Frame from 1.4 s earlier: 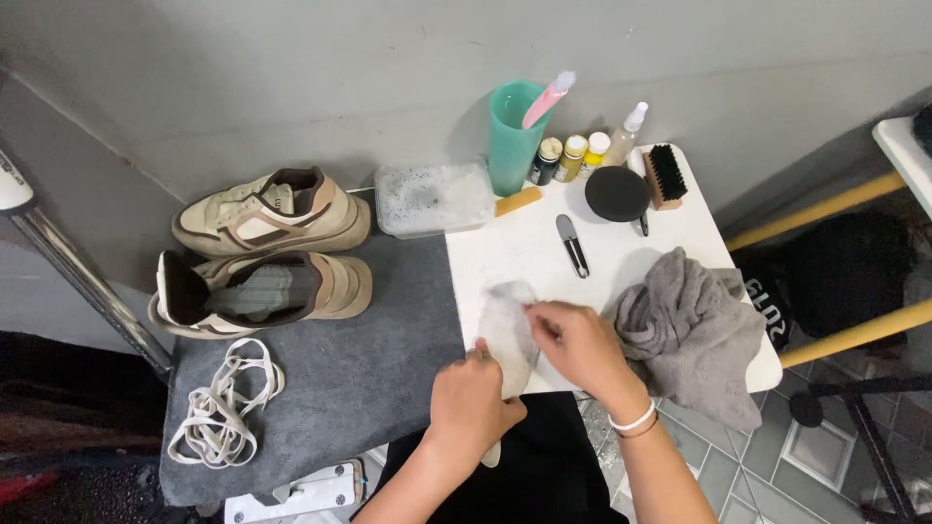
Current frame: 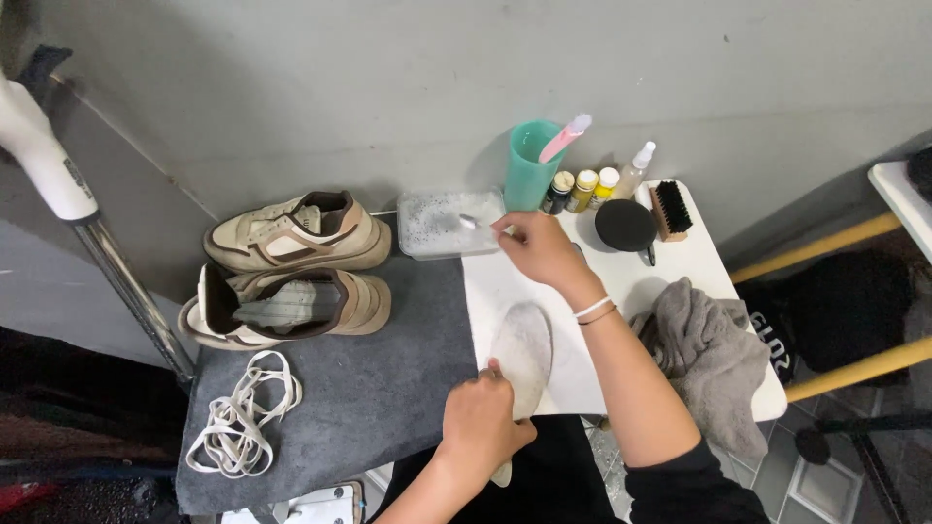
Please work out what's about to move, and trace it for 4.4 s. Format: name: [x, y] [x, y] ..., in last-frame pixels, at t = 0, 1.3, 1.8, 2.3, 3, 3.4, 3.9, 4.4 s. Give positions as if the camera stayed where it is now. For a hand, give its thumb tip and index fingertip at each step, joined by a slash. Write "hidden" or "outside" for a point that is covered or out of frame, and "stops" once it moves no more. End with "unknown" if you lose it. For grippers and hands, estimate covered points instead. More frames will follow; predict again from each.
white toothbrush with gray bristles: [492, 229] [548, 320] [534, 329] [547, 316] [547, 322] [555, 320] [546, 332] [552, 325]
right hand: [501, 234]/[492, 236] [556, 339]/[552, 336] [547, 351]/[534, 338] [552, 332]/[551, 336] [558, 341]/[545, 331] [566, 338]/[557, 338] [556, 348]/[545, 341] [563, 342]/[552, 335]

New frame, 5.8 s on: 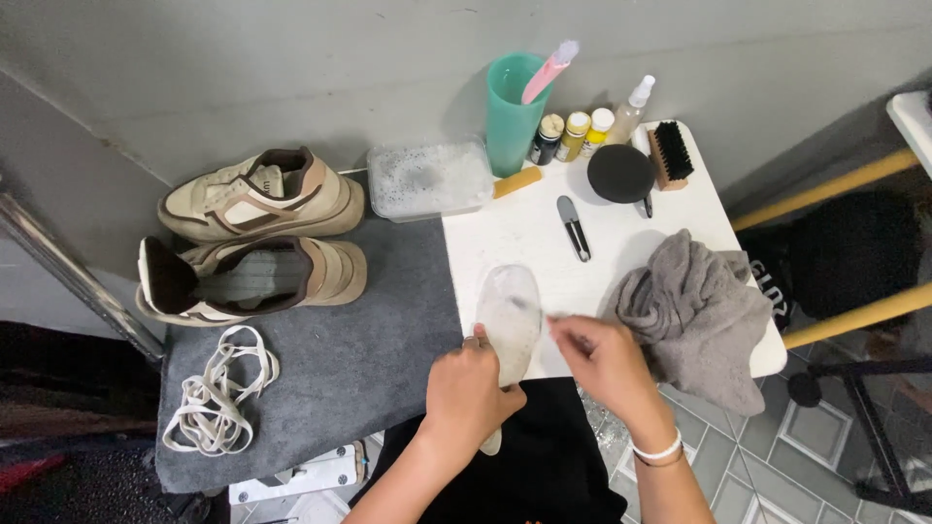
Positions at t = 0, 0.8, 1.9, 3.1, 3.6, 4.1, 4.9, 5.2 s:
white toothbrush with gray bristles: [543, 316] [537, 317] [540, 289] [523, 297] [533, 283] [533, 295] [546, 287] [543, 303]
left hand: [498, 388]/[479, 325] [504, 387]/[481, 324] [502, 385]/[480, 323] [502, 387]/[481, 325] [502, 388]/[478, 323] [505, 387]/[480, 324] [520, 388]/[479, 322] [520, 386]/[479, 321]
right hand: [558, 338]/[544, 340] [543, 335]/[532, 336] [553, 307]/[542, 305] [538, 315]/[528, 318] [537, 293]/[544, 315] [543, 309]/[533, 308] [559, 296]/[547, 294] [553, 314]/[540, 310]

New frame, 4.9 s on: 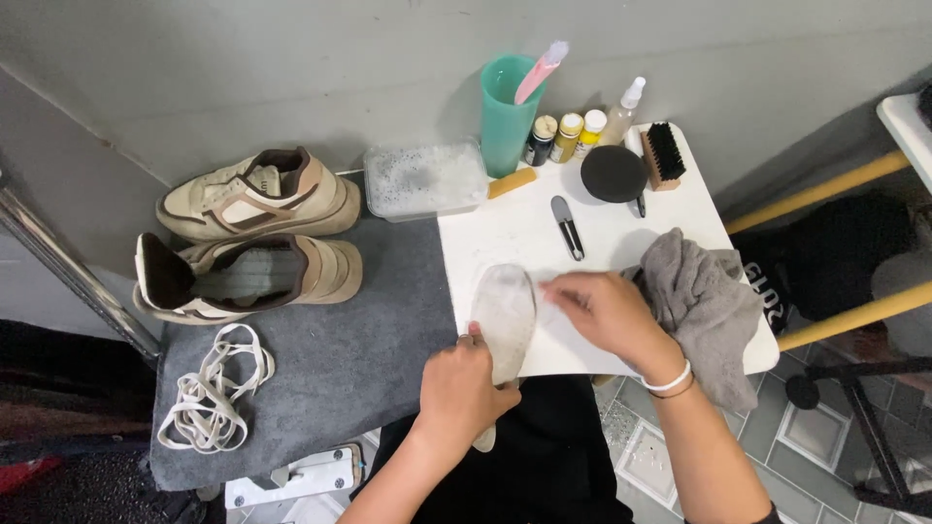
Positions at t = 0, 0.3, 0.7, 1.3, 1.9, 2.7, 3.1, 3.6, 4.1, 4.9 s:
white toothbrush with gray bristles: [537, 287] [535, 302] [538, 298] [549, 303] [551, 287] [544, 279] [541, 288] [538, 282] [533, 295] [526, 295]
right hand: [550, 296]/[539, 294] [544, 313]/[532, 309] [548, 309]/[536, 304] [562, 309]/[550, 309] [561, 294]/[550, 293] [556, 285]/[562, 300] [553, 296]/[556, 311] [550, 291]/[544, 296] [544, 303]/[542, 313] [535, 302]/[530, 308]

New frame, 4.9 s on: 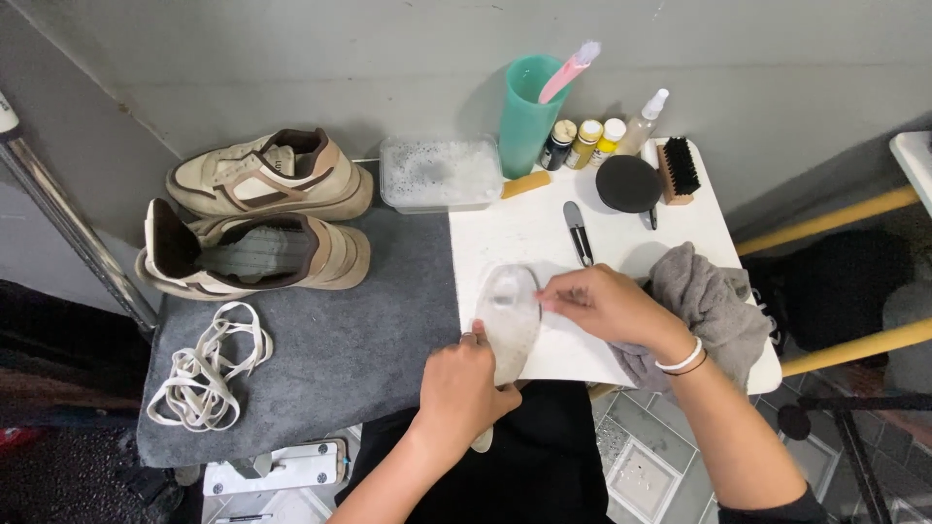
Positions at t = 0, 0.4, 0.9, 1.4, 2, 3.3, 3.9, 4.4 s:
white toothbrush with gray bristles: [533, 297] [530, 294] [527, 291] [531, 275] [542, 285] [549, 303] [550, 312] [548, 295]
left hand: [515, 386]/[475, 324] [511, 387]/[476, 323] [508, 388]/[476, 323] [515, 387]/[474, 323] [504, 387]/[476, 324] [489, 388]/[476, 325] [492, 386]/[477, 325] [498, 389]/[477, 328]
right hand: [542, 304]/[536, 311] [539, 306]/[530, 308] [533, 300]/[537, 316] [543, 288]/[535, 290] [552, 298]/[543, 301] [558, 327]/[552, 314] [560, 335]/[552, 325] [551, 311]/[545, 314]

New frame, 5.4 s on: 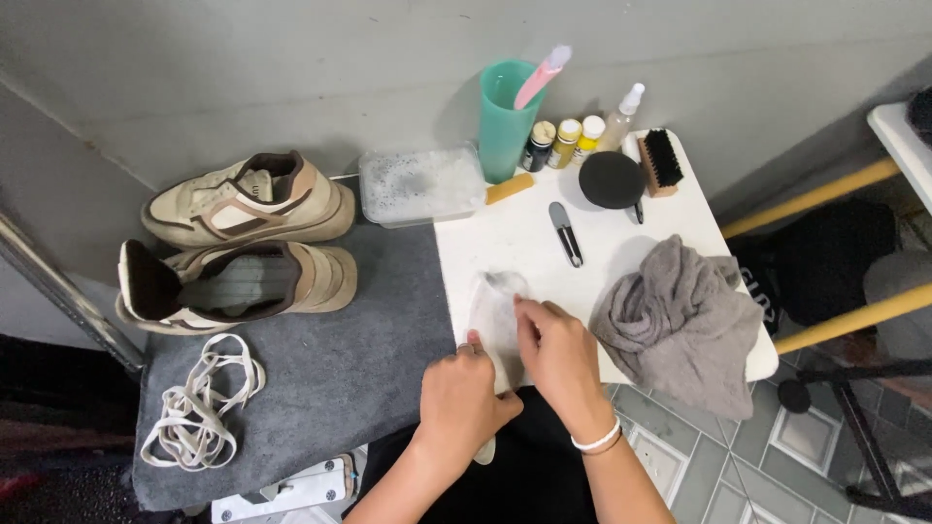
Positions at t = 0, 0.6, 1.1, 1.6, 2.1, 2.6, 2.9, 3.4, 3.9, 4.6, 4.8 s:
white toothbrush with gray bristles: [513, 297] [511, 301] [530, 290] [535, 287] [534, 308] [527, 292] [524, 304] [517, 238] [498, 194] [512, 202] [512, 200]
left hand: [493, 391]/[473, 374] [494, 394]/[473, 353] [498, 394]/[471, 331] stops
right hand: [519, 314]/[516, 320] [523, 321]/[512, 317] [542, 306]/[532, 300] [547, 301]/[539, 302] [549, 322]/[538, 323] [538, 303]/[539, 316] [535, 315]/[527, 321] [531, 252]/[517, 244] [515, 205]/[495, 189] [543, 212]/[517, 199] [543, 211]/[518, 201]

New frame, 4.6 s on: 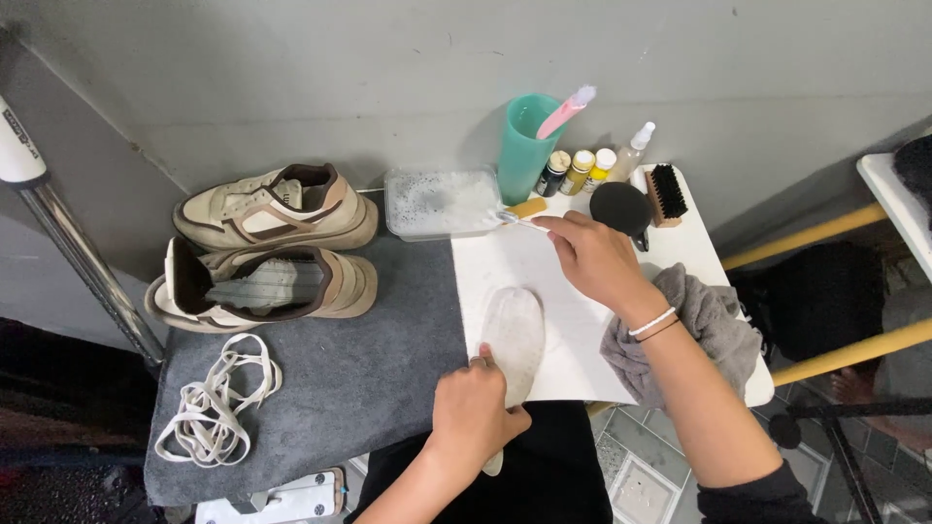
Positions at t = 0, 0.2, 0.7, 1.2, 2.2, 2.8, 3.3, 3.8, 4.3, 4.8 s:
white toothbrush with gray bristles: [532, 224] [531, 223] [528, 208] [528, 210] [559, 333] [557, 367] [557, 325] [551, 355] [546, 326] [553, 313]
right hand: [560, 236]/[536, 222] [561, 235]/[537, 224] [538, 215]/[524, 208] [539, 218]/[522, 206] [580, 358]/[561, 338] [580, 385]/[554, 370] [575, 347]/[560, 336] [569, 370]/[558, 379] [561, 349]/[544, 328] [567, 333]/[549, 320]

